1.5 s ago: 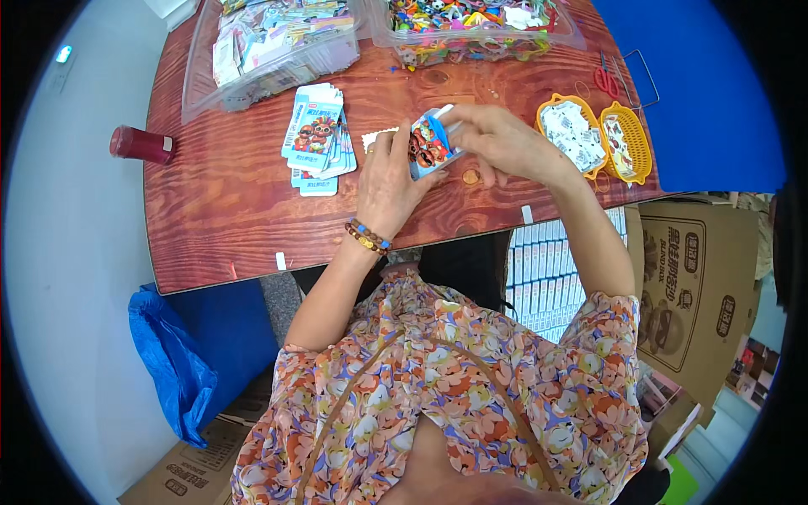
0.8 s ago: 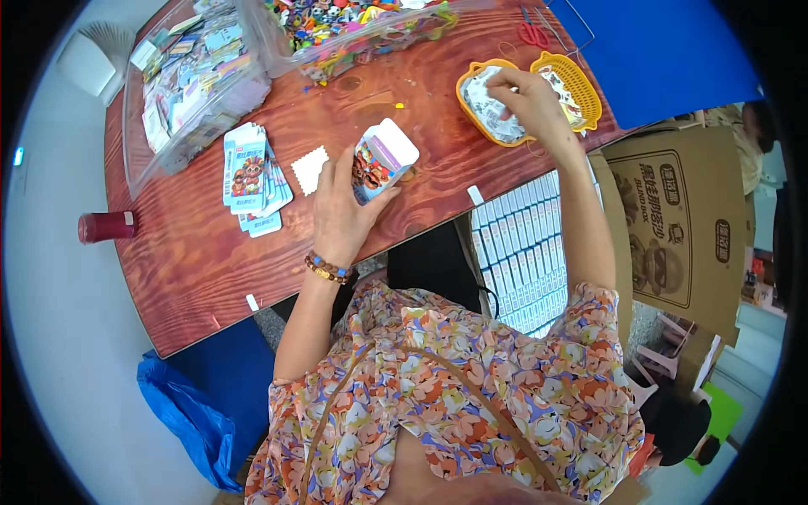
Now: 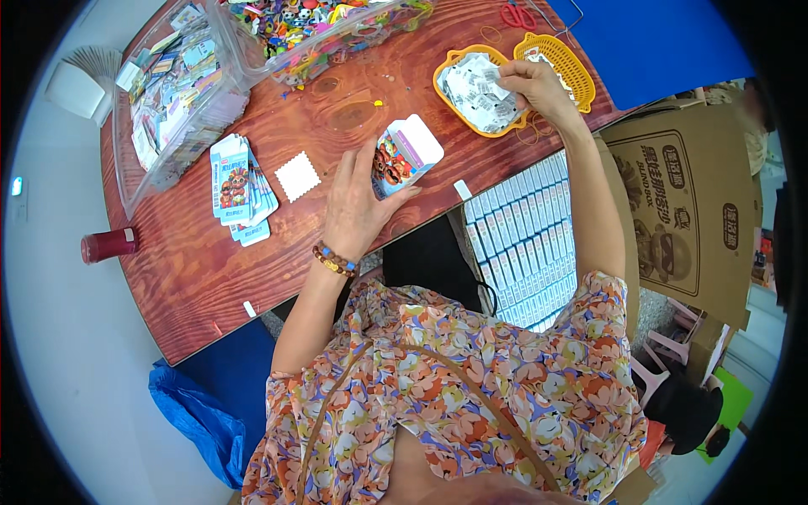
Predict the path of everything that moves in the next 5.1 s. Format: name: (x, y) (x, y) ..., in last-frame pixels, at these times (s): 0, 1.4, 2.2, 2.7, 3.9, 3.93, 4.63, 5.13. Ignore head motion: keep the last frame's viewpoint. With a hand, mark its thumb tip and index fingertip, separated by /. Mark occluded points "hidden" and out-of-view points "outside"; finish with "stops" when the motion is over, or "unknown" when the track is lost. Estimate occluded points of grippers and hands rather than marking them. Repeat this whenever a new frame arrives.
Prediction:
blue cartoon-printed box: (401, 159) (424, 143) (408, 150) (408, 148) (364, 160) (364, 161) (364, 173) (377, 170)
small white printed packet: (496, 82) (442, 125) hidden hidden hidden hidden hidden hidden
small red cartoon sticker: hidden hidden (543, 78) (542, 74) hidden hidden hidden (390, 148)
left hand: (412, 192)/(374, 140) (429, 179)/(392, 125) (418, 179)/(381, 131) (412, 178)/(376, 134) (383, 184)/(332, 146) (382, 185)/(332, 146) (364, 204)/(338, 157) (374, 201)/(347, 154)
right hand: (501, 81)/(495, 74) (440, 112)/(444, 109) (552, 74)/(557, 73) (549, 69)/(545, 74) (384, 147)/(386, 139) (385, 147)/(387, 140) (392, 169)/(396, 159) (417, 149)/(422, 147)

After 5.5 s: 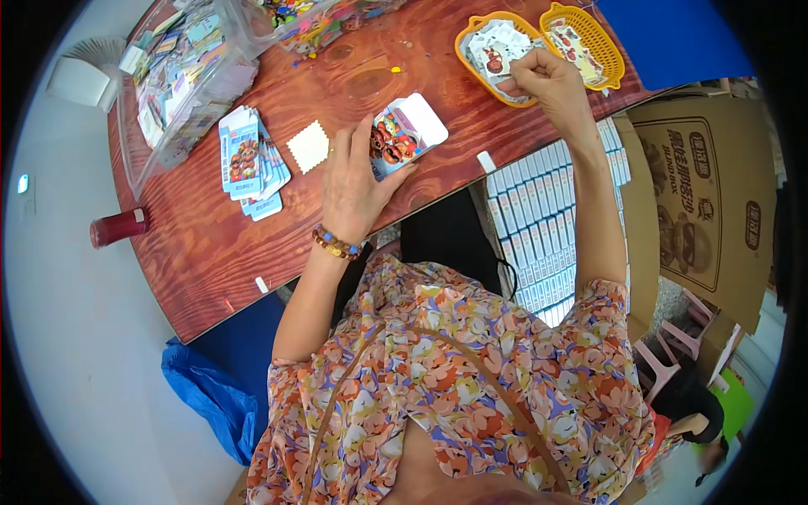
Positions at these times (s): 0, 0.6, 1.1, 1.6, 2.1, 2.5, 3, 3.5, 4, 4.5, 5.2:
blue cartoon-printed box: (401, 136) (418, 133) (394, 122) (378, 127) (366, 177) (369, 189) (378, 196) (382, 200) (386, 204) (388, 201) (393, 200)
small red cartoon sticker: (495, 59) (526, 53) hidden hidden hidden hidden hidden hidden hidden hidden hidden
left hand: (406, 169)/(371, 117) (430, 171)/(389, 110) (420, 153)/(366, 100) (396, 154)/(339, 108) (355, 185)/(337, 148) (360, 193)/(345, 162) (371, 199)/(338, 166) (377, 198)/(340, 160) (382, 201)/(367, 158) (380, 198)/(364, 158) (384, 195)/(368, 150)
right hand: (510, 70)/(509, 76) (535, 60)/(529, 50) (564, 53)/(561, 35) (397, 145)/(388, 116) (388, 150)/(377, 140) (383, 158)/(374, 147) (386, 163)/(368, 157) (388, 168)/(372, 162) (396, 180)/(371, 170) (411, 172)/(390, 156) (411, 177)/(391, 162)

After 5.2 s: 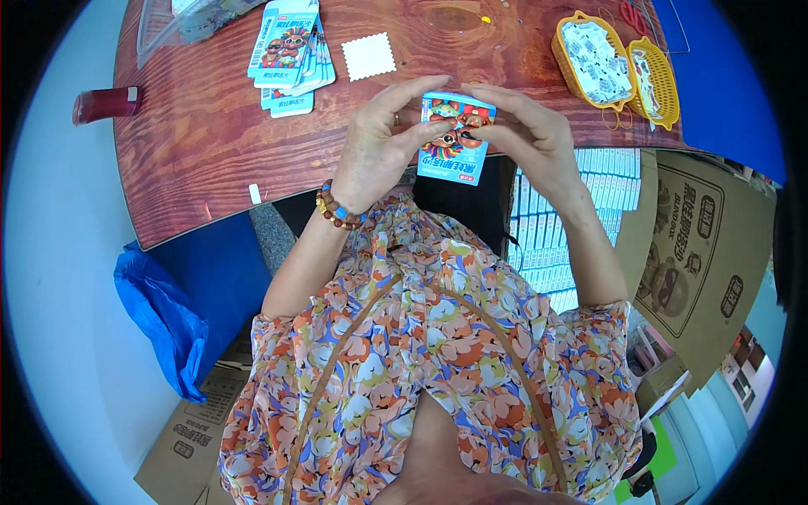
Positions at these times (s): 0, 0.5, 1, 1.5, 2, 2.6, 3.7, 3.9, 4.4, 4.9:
blue cartoon-printed box: (454, 138) (466, 145) (566, 196) (583, 215) hidden hidden hidden hidden hidden hidden
blue cartoon-printed box: (284, 45) (284, 45) (284, 45) (284, 45) (295, 41) (392, 102) (406, 116) (405, 120) (404, 119) (405, 137)
left hand: (445, 130)/(445, 79) (453, 137)/(456, 108) (501, 194)/(512, 160) (343, 117)/(339, 81) (320, 62)/(259, 39) (396, 150)/(336, 66) (397, 125)/(375, 85) (395, 130)/(368, 69) (391, 134)/(374, 79) (391, 142)/(378, 90)
right hand: (484, 122)/(468, 100) (494, 140)/(487, 109) (579, 207)/(574, 199) (587, 208)/(589, 205) (602, 222)/(609, 217) (437, 83)/(423, 53) (443, 95)/(434, 69) (442, 99)/(433, 81) (438, 100)/(428, 75) (437, 105)/(429, 90)

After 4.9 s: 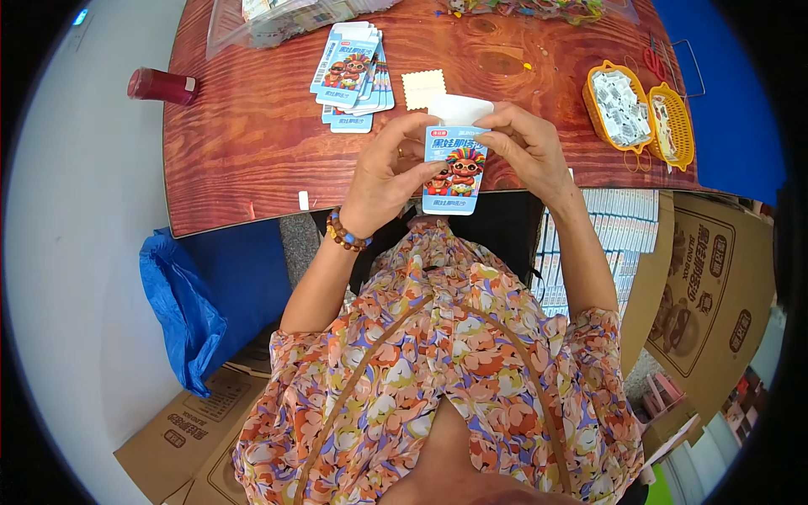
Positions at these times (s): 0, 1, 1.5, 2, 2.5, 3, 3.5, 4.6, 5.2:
blue cartoon-printed box: (454, 164) (461, 184) (467, 188) (468, 190) (474, 119) (345, 113) (379, 108) (418, 85) (443, 48)
white square card with scalloped edges: (424, 88) (424, 88) (424, 88) (424, 88) (424, 88) (427, 89) (458, 70) (436, 72) hidden
left hand: (441, 167)/(434, 120) (453, 182)/(442, 131) (460, 184)/(457, 127) (462, 185)/(467, 140) (427, 143)/(403, 94) (407, 137)/(359, 99) (409, 144)/(366, 90) (435, 125)/(392, 62) (452, 107)/(423, 48)
right hand: (484, 139)/(477, 125) (485, 142)/(472, 132) (492, 156)/(480, 135) (500, 164)/(487, 144) (504, 113)/(491, 103) (428, 92)/(442, 66) (471, 67)/(476, 64) (465, 77)/(464, 65) outside

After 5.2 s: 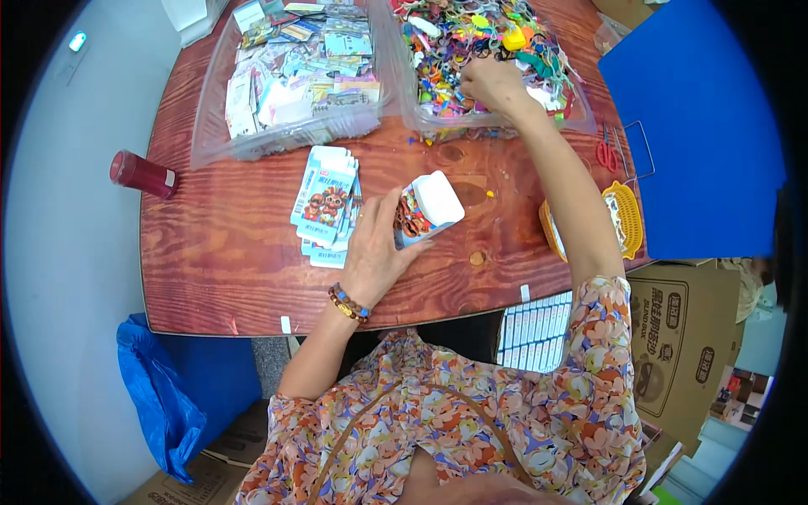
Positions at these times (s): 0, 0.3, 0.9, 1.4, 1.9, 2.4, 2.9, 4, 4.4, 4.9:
blue cartoon-printed box: (424, 210) (422, 183) (439, 176) (431, 186) (441, 184) (432, 216) (448, 226) (459, 238) (477, 239) (501, 242)
white item in clear wrapper: (545, 97) (545, 97) (545, 97) (541, 103) (487, 140) (481, 178) (475, 215) (519, 253) hidden hidden
left hand: (423, 243)/(400, 188) (423, 218)/(400, 159) (439, 211)/(415, 153) (432, 220)/(409, 163) (439, 220)/(414, 164) (438, 244)/(412, 190) (454, 254)/(432, 202) (452, 260)/(454, 208) (469, 265)/(466, 212) (493, 270)/(491, 214)
right hand: (467, 86)/(469, 79) (466, 91)/(468, 84) (475, 138)/(469, 125) (535, 93)/(542, 87) (491, 120)/(492, 116) (446, 190)/(448, 184) (481, 233)/(470, 223) (503, 246)/(507, 232) (568, 214)/(574, 201) (564, 218)/(565, 218)

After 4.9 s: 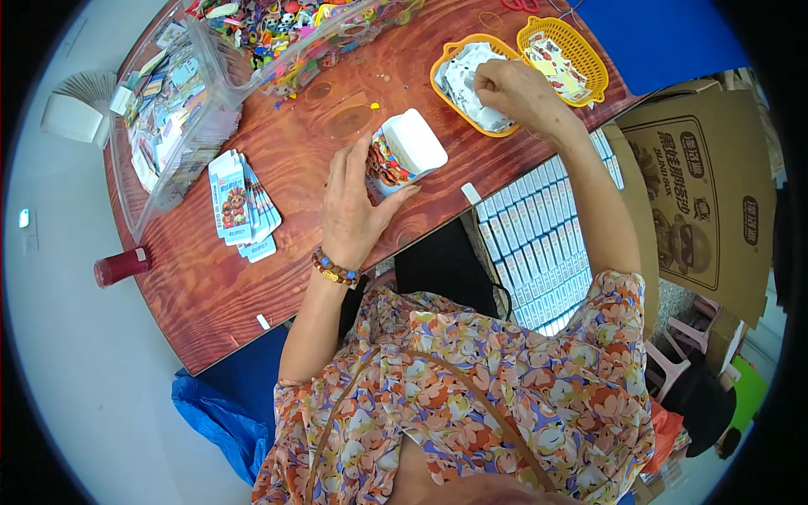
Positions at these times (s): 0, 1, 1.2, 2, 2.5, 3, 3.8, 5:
blue cartoon-printed box: (401, 155) (415, 133) (415, 133) (406, 147) (354, 161) (338, 182) (341, 230) (364, 249)
small white printed packet: (486, 96) (431, 106) hidden hidden hidden hidden hidden hidden
left hand: (412, 189)/(369, 133) (428, 165)/(390, 111) (425, 167)/(383, 115) (415, 181)/(374, 129) (384, 187)/(321, 151) (346, 198)/(293, 171) (330, 234)/(314, 214) (354, 242)/(324, 213)
right hand: (484, 90)/(488, 89) (457, 112)/(449, 102) (534, 54)/(532, 43) (498, 78)/(494, 71) (393, 155)/(384, 133) (359, 181)/(343, 154) (352, 208)/(338, 195) (367, 217)/(350, 208)

